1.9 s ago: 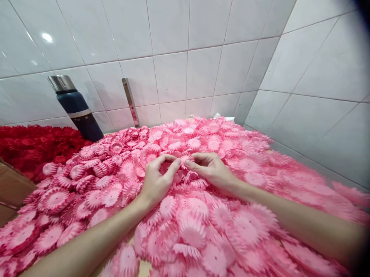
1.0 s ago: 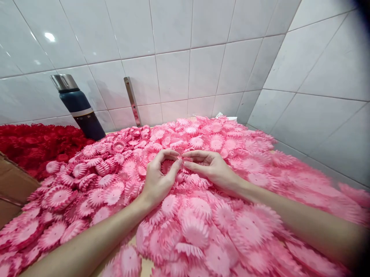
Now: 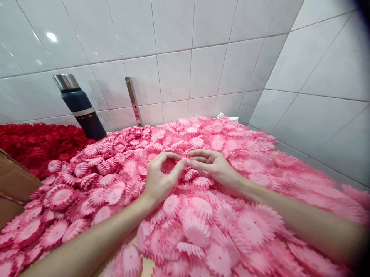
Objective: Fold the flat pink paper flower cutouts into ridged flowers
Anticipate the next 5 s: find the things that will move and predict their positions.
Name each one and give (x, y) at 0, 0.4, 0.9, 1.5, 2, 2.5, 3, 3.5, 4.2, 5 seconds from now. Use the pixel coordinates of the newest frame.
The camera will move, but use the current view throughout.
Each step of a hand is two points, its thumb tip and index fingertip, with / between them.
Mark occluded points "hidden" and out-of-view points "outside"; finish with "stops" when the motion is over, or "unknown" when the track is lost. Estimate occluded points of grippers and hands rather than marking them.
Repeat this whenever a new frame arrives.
left hand: (184, 161)/(183, 162) (183, 162)/(182, 161) (180, 161)/(183, 162) (182, 163)/(184, 165) (178, 159)/(180, 165) (180, 160)/(180, 166) (178, 160)/(178, 166) (164, 156)/(165, 164) (176, 159)/(177, 165) (177, 158)/(177, 165)
right hand: (189, 162)/(188, 156) (189, 162)/(188, 155) (189, 167)/(187, 156) (189, 161)/(193, 158) (194, 158)/(197, 155) (189, 161)/(190, 155) (190, 160)/(194, 157) (191, 159)/(196, 155) (186, 166)/(188, 158) (187, 158)/(188, 156)

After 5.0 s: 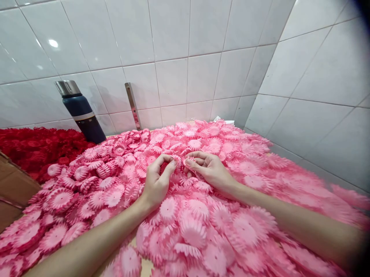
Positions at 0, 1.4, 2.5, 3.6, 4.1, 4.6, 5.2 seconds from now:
left hand: (174, 161)/(175, 168) (172, 159)/(172, 162) (179, 164)/(176, 158) (187, 169)/(188, 170) (186, 167)/(186, 171) (177, 161)/(177, 169) (171, 157)/(174, 166)
right hand: (185, 161)/(185, 159) (188, 154)/(197, 162) (185, 168)/(184, 161) (185, 165)/(195, 165) (187, 160)/(187, 167) (182, 171)/(184, 163) (183, 167)/(186, 162)

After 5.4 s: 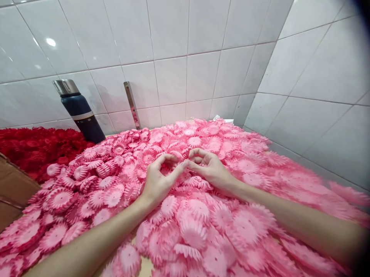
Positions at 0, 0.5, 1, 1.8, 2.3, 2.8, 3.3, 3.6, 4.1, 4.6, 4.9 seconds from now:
pink paper flower cutout: (182, 162) (179, 164) (174, 167) hidden hidden hidden hidden hidden hidden hidden hidden
left hand: (185, 163)/(180, 162) (173, 158)/(173, 162) (166, 165)/(166, 148) (185, 167)/(183, 159) (187, 173)/(184, 154) (184, 169)/(178, 150) (186, 169)/(186, 153) (186, 170)/(189, 154) (186, 171)/(190, 154) (186, 171)/(190, 155) (182, 165)/(183, 152)
right hand: (185, 161)/(188, 160) (183, 163)/(191, 163) (181, 167)/(182, 166) (185, 165)/(182, 156) (184, 164)/(183, 167) (188, 156)/(188, 160) (192, 160)/(189, 164) (191, 163)/(189, 166) (192, 161)/(190, 163) (192, 163)/(191, 166) (191, 162)/(193, 167)

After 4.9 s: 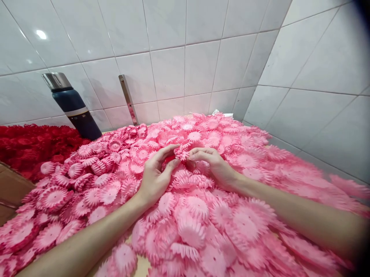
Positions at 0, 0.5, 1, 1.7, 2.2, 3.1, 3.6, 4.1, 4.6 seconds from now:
left hand: (179, 161)/(180, 147) (182, 164)/(185, 150) (173, 157)/(174, 149) (174, 155)/(174, 147) (165, 155)/(175, 154) (180, 159)/(180, 163) (180, 159)/(180, 164) (176, 159)/(179, 165) (179, 158)/(179, 164)
right hand: (189, 157)/(190, 163) (189, 152)/(190, 162) (186, 153)/(186, 162) (183, 159)/(187, 164) (188, 156)/(189, 161) (183, 159)/(183, 153) (183, 157)/(188, 164) (181, 162)/(182, 161) (184, 153)/(182, 150)

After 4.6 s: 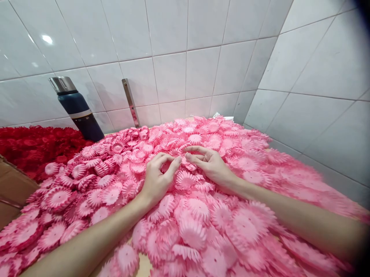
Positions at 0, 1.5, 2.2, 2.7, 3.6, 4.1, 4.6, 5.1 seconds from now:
left hand: (181, 159)/(181, 166) (178, 159)/(179, 163) (174, 160)/(174, 154) (182, 164)/(182, 157) (187, 170)/(185, 154) (190, 170)/(187, 156) (189, 172)/(182, 160) (186, 169)/(177, 160)
right hand: (185, 155)/(183, 152) (183, 156)/(184, 155) (186, 157)/(188, 157) (184, 160)/(184, 155) (183, 161)/(181, 164) (184, 158)/(186, 165) (182, 160)/(182, 162) (194, 143)/(195, 152)

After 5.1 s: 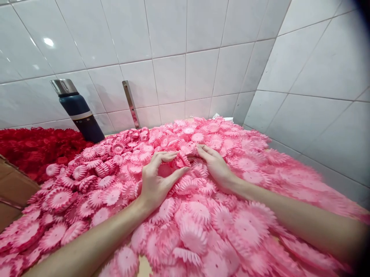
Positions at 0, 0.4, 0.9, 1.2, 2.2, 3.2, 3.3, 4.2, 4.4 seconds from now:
left hand: (186, 169)/(177, 161) (186, 170)/(179, 163) (182, 170)/(180, 162) (182, 168)/(176, 159) (179, 165)/(174, 158) (170, 156)/(164, 152) (165, 153)/(160, 151) (173, 161)/(174, 158) (171, 161)/(172, 158)
right hand: (193, 144)/(195, 152) (182, 164)/(185, 159) (184, 159)/(185, 160) (185, 158)/(186, 161) (183, 162)/(184, 166) (188, 153)/(188, 161) (190, 153)/(190, 159) (188, 150)/(191, 157) (188, 149)/(191, 156)

